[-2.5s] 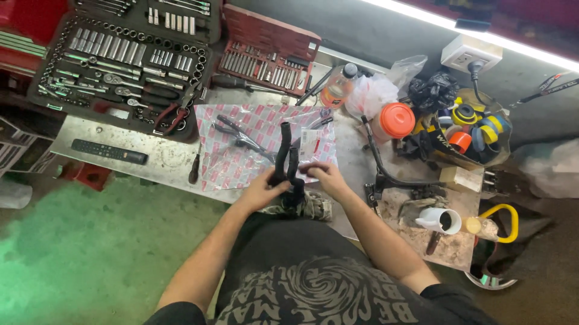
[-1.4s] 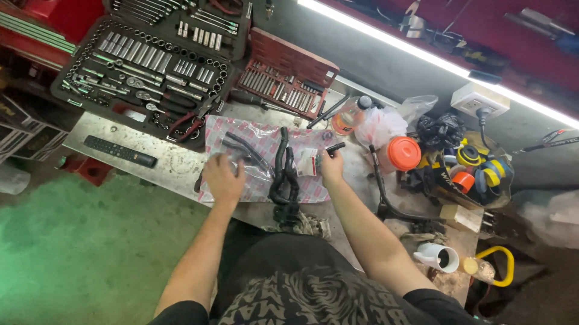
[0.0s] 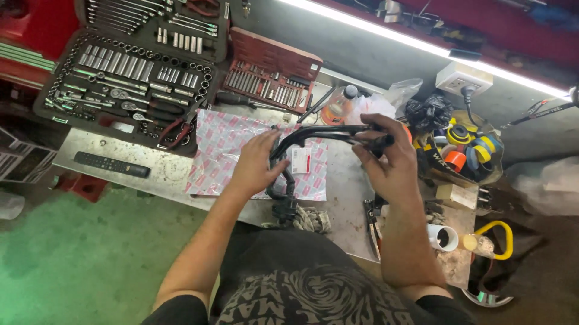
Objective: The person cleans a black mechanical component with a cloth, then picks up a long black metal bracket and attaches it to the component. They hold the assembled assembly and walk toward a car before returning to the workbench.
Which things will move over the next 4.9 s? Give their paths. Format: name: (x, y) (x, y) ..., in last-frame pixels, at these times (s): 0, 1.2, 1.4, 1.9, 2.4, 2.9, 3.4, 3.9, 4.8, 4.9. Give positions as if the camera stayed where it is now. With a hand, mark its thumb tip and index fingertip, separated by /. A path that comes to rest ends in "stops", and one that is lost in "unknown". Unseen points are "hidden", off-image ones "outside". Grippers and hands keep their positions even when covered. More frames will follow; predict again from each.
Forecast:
black rubber hose assembly with valve: (284, 191) (284, 191) (284, 191) (284, 191) (284, 191) (284, 191) (284, 191) (284, 191) (278, 180) (280, 182)
long black metal twin-pipe bracket: (312, 133) (301, 139) (292, 149) (302, 165) (313, 144) (282, 149) (289, 143) (282, 136) (225, 92) (222, 90)
left hand: (289, 162)/(281, 133) (294, 175)/(290, 153) (281, 165)/(270, 128) (290, 170)/(297, 153) (276, 189)/(260, 153) (229, 168)/(235, 135) (235, 133)/(188, 100) (269, 152)/(267, 136) (226, 99)/(228, 94) (223, 95)/(226, 91)
right hand: (354, 145)/(358, 135) (312, 160)/(306, 156) (308, 154)/(295, 143) (277, 192)/(277, 177) (300, 149)/(288, 139) (297, 175)/(306, 164) (301, 160)/(301, 156) (292, 158)/(293, 152) (272, 151)/(288, 160) (270, 159)/(283, 162)

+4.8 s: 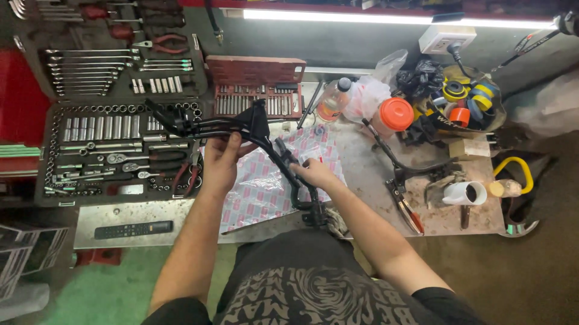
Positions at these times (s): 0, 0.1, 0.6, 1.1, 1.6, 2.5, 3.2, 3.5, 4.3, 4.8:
long black metal twin-pipe bracket: (233, 126) (230, 125) (219, 116) (212, 105) (221, 116) (203, 127) (210, 118) (207, 120) (223, 117) (223, 119)
left hand: (237, 134)/(237, 127) (233, 131)/(233, 125) (203, 120)/(203, 109) (181, 99)/(188, 95) (200, 114)/(206, 112) (234, 132)/(222, 125) (251, 128)/(239, 121) (237, 128)/(226, 120) (260, 127)/(249, 120) (257, 122)/(245, 118)
right hand: (289, 165)/(304, 167) (288, 172)/(300, 171) (286, 189)/(294, 188) (306, 192)/(318, 187) (305, 192)/(315, 187) (300, 196)/(307, 195) (295, 201)/(298, 189) (302, 202)/(301, 192) (301, 203)/(299, 209) (302, 184)/(304, 204)

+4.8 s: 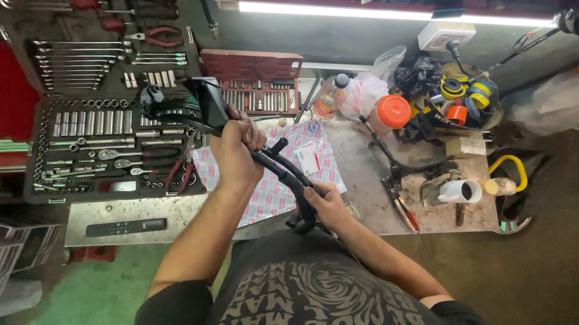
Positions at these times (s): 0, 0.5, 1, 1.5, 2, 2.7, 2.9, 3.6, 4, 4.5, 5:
black rubber hose assembly with valve: (303, 202) (302, 202) (304, 204) (304, 206) (301, 206) (299, 207) (301, 196) (296, 198) (291, 196) (295, 204) (282, 195)
long black metal twin-pipe bracket: (214, 119) (210, 120) (211, 129) (218, 139) (207, 140) (210, 133) (185, 128) (177, 154) (196, 120) (191, 148) (197, 97)
left hand: (249, 122)/(238, 118) (241, 126)/(230, 117) (245, 137)/(231, 129) (254, 151)/(240, 145) (249, 155)/(234, 147) (252, 154)/(238, 145) (225, 148)/(209, 137) (236, 170)/(217, 162) (246, 159)/(229, 144) (256, 170)/(237, 164) (233, 139)/(226, 123)
right hand: (295, 185)/(298, 206) (291, 192)/(297, 209) (298, 192)/(301, 211) (300, 198)/(302, 216) (296, 203)/(300, 206) (297, 200)/(292, 201) (306, 193)/(303, 195) (299, 193)/(307, 198) (283, 224)/(278, 205) (276, 221)/(278, 203) (285, 226)/(289, 201)

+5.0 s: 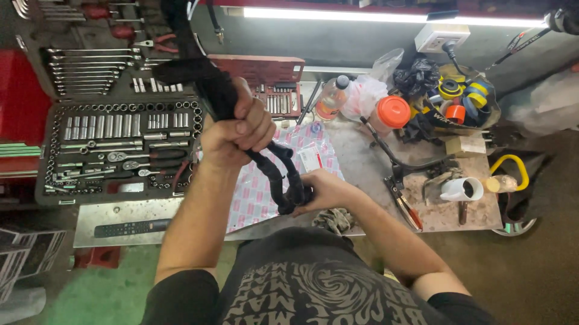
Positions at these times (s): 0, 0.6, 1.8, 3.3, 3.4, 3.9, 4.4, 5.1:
black rubber hose assembly with valve: (289, 190) (296, 194) (341, 195) (300, 209) (288, 216) (199, 301) outside outside
long black metal twin-pipe bracket: (213, 88) (216, 109) (328, 141) (243, 181) (223, 194) outside outside outside
left hand: (246, 128)/(239, 113) (228, 107)/(255, 118) (353, 140)/(366, 145) (284, 172)/(290, 182) (262, 181)/(273, 186) outside/(14, 306) outside outside
right hand: (292, 219)/(295, 196) (294, 224)/(301, 206) (335, 222)/(332, 193) (295, 232)/(292, 213) (288, 238)/(284, 219) (197, 310)/(188, 298) outside outside

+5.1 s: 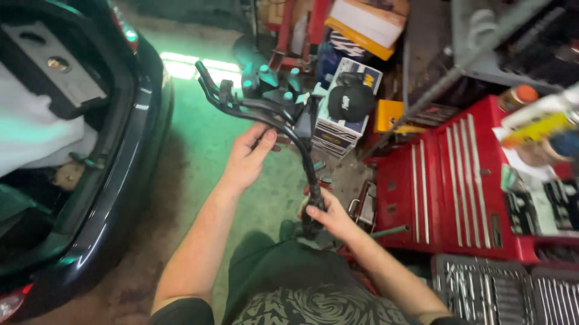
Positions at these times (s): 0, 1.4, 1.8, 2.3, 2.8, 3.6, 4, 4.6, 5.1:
black rubber hose assembly with valve: (313, 212) outside outside outside outside outside outside outside outside
long black metal twin-pipe bracket: (285, 123) outside outside outside outside outside outside outside outside
left hand: (273, 132)/(280, 127) outside outside outside outside outside outside outside outside
right hand: (303, 213)/(301, 197) outside outside outside outside outside outside outside outside

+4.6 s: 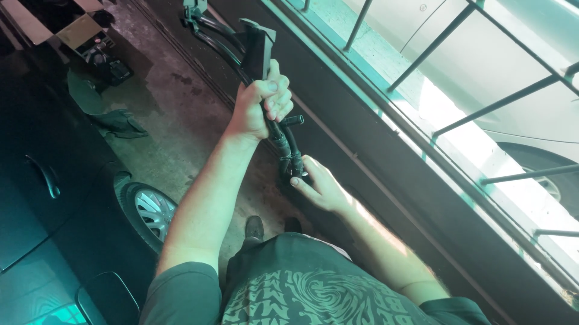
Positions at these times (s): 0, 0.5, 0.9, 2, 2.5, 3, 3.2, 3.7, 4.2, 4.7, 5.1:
black rubber hose assembly with valve: (289, 162) (286, 162) (282, 175) (283, 170) (281, 176) (278, 172) (273, 174) (268, 168) (290, 169) (305, 182) (308, 178)
long black metal twin-pipe bracket: (251, 65) (233, 68) (242, 76) (229, 71) (223, 79) (231, 81) (213, 82) (194, 55) (208, 57) (242, 68) (239, 70)
left hand: (281, 84)/(265, 100) (265, 83)/(252, 99) (266, 102)/(255, 109) (265, 92)/(250, 107) (256, 99)/(245, 113) (262, 106)/(249, 113) (243, 105)/(235, 110) (228, 65)/(217, 80) (242, 63)/(232, 73) (274, 79)/(261, 94) (273, 82)/(270, 98)
right hand: (291, 181)/(294, 172) (284, 177)/(299, 176) (280, 187)/(290, 186) (279, 187)/(288, 177) (267, 183)/(282, 201) (273, 195)/(275, 189) (275, 200)/(284, 190) (297, 179)/(280, 170) (292, 199)/(303, 176) (301, 217)/(321, 198) (301, 208)/(325, 198)

